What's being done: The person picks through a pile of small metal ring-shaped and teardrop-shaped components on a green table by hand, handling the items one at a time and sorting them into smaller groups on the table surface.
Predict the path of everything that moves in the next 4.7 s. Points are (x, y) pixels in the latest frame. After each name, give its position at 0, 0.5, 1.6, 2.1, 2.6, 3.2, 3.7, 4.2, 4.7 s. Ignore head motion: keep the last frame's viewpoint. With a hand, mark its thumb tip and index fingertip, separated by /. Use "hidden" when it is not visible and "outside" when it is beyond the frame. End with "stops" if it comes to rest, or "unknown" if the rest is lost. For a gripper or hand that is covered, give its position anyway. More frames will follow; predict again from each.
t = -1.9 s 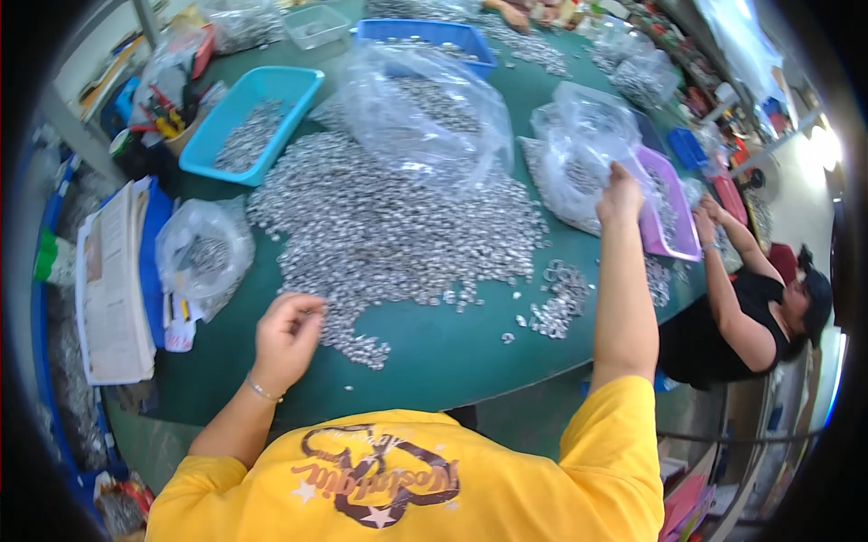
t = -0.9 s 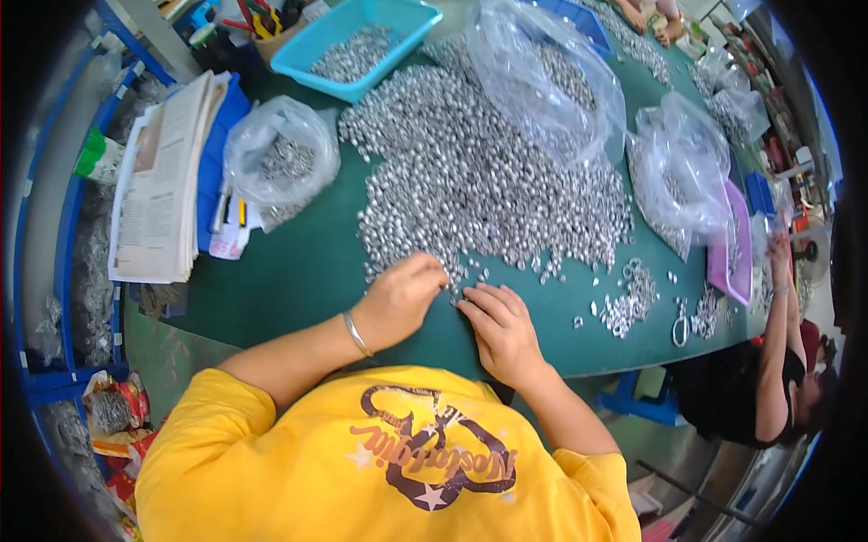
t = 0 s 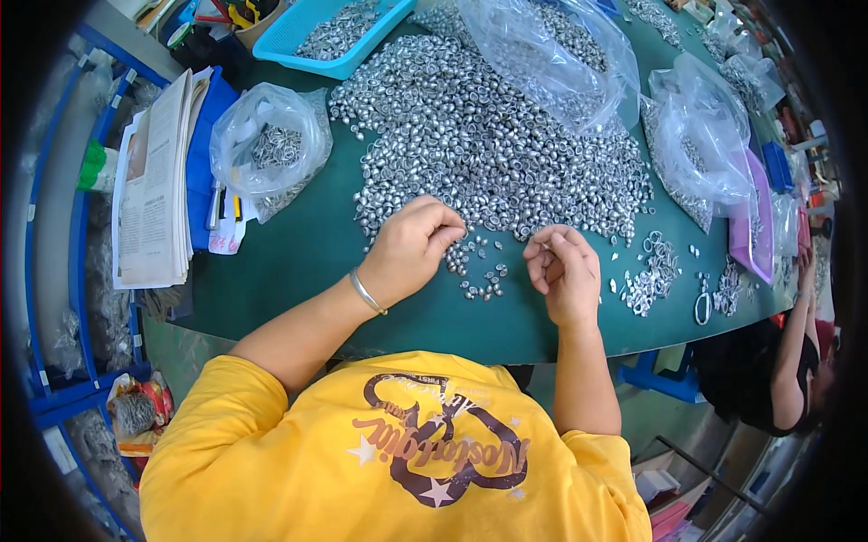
handful of small silver teardrop-shaped metal pieces: (548, 264) (550, 259) (540, 261) (549, 285) (525, 278) (521, 277) (518, 277) hidden hidden
left hand: (461, 236)/(461, 232) (478, 247)/(479, 244) (476, 238)/(474, 232) (476, 235)/(476, 229) (469, 239)/(466, 235) (471, 235)/(469, 237) (459, 272)/(461, 267) (458, 273)/(457, 265) (470, 287)/(469, 274)
right hand: (545, 235)/(532, 240) (534, 239)/(529, 240) (531, 242)/(524, 244) (532, 268)/(527, 271) (499, 266)/(504, 262) (493, 282)/(490, 276) (497, 272)/(498, 271) (475, 303)/(480, 291) (484, 278)/(495, 273)

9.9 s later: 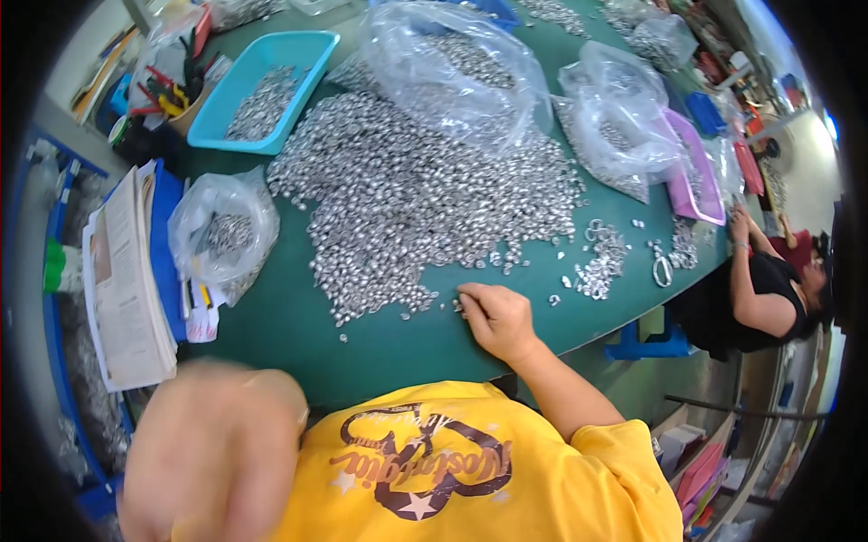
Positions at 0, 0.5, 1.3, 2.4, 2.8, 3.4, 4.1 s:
handful of small silver teardrop-shaped metal pieces: hidden (460, 311) hidden (520, 272) hidden hidden (547, 260)
handful of small silver ring-shaped metal pieces: hidden hidden hidden (421, 295) (417, 287) (412, 274) hidden
left hand: (196, 458)/(178, 456) (423, 299)/(421, 296) (433, 308)/(430, 301) (444, 296)/(441, 293) (447, 272)/(443, 268) (441, 277)/(442, 273) (481, 253)/(481, 252)
right hand: (457, 299)/(457, 293) (449, 305)/(451, 296) (464, 304)/(461, 298) (505, 262)/(505, 261) (501, 268)/(503, 265) (510, 264)/(508, 266) (524, 249)/(526, 247)

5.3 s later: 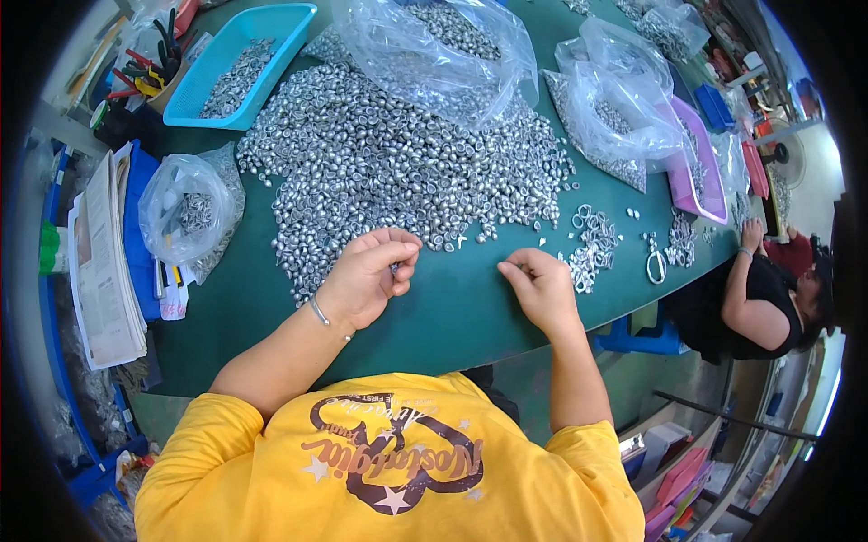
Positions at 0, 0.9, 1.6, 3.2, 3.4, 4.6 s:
handful of small silver teardrop-shaped metal pieces: (526, 272) (517, 242) (542, 239) (504, 225) (496, 231) (428, 280)
handful of small silver ring-shaped metal pieces: (396, 267) hidden (347, 267) (330, 285) hidden hidden
left hand: (410, 246)/(416, 245) (399, 249)/(405, 248) (364, 242)/(369, 241) (356, 282)/(360, 277) (371, 297)/(371, 290) (379, 294)/(376, 285)
right hand: (506, 264)/(514, 266) (499, 236)/(499, 234) (527, 222)/(523, 221) (487, 219)/(484, 215) (499, 220)/(495, 215) (405, 279)/(406, 275)

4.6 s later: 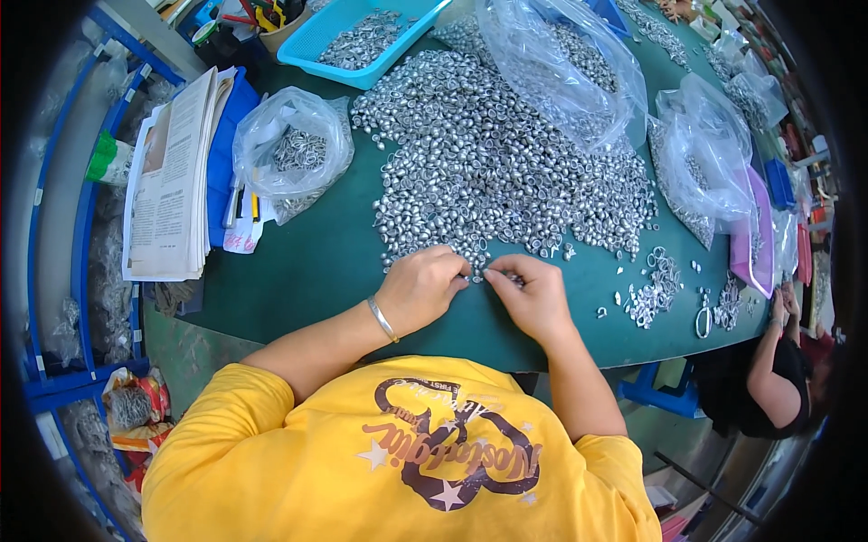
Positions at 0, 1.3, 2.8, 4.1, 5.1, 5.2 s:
handful of small silver teardrop-shaped metal pieces: (515, 279) (499, 265) (529, 276) hidden hidden hidden
left hand: (465, 281)/(466, 272) (460, 256)/(462, 252) (480, 260)/(476, 260) (460, 267)/(459, 260) (463, 266)/(462, 262) (450, 246)/(451, 243)
right hand: (495, 272)/(495, 269) (485, 260)/(488, 257) (501, 269)/(500, 264) (483, 254)/(484, 248) (515, 259)/(511, 261) (488, 276)/(486, 272)

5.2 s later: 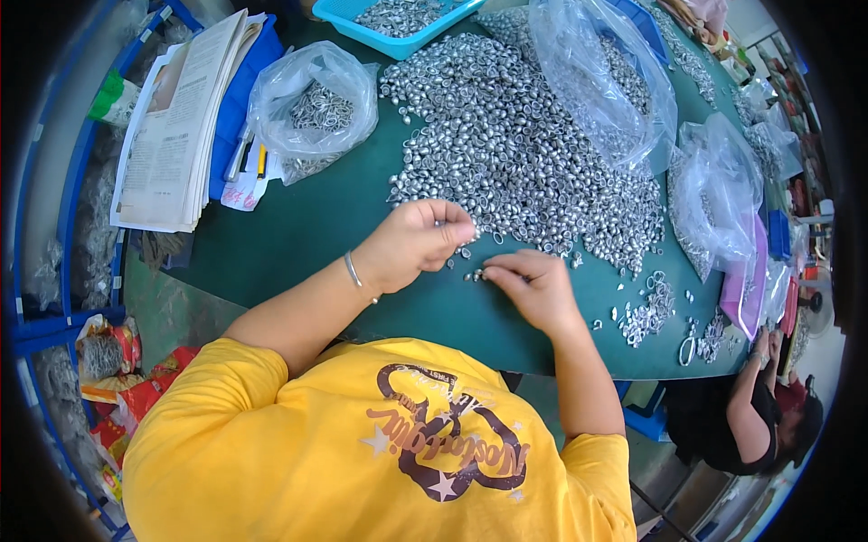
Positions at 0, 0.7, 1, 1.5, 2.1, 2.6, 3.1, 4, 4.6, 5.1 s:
handful of small silver teardrop-shaped metal pieces: hidden (520, 286) hidden hidden hidden hidden hidden hidden hidden (534, 239)
handful of small silver ring-shaped metal pieces: (451, 249) (456, 268) (442, 253) (404, 219) hidden hidden hidden (407, 242) hidden hidden
left hand: (467, 235)/(468, 232) (470, 274)/(470, 268) (453, 260)/(451, 254) (440, 224)/(437, 227) (447, 269)/(442, 265) (438, 251)/(444, 243) (434, 269)/(437, 262) (430, 235)/(438, 229) (449, 232)/(447, 230) (454, 236)/(457, 229)
right hand: (496, 271)/(495, 266) (499, 276)/(500, 269) (485, 280)/(487, 273) (473, 262)/(475, 255) (468, 258)/(467, 250) (476, 256)/(465, 241) (492, 277)/(489, 267) (491, 262)/(491, 255) (472, 245)/(472, 239) (530, 205)/(525, 223)

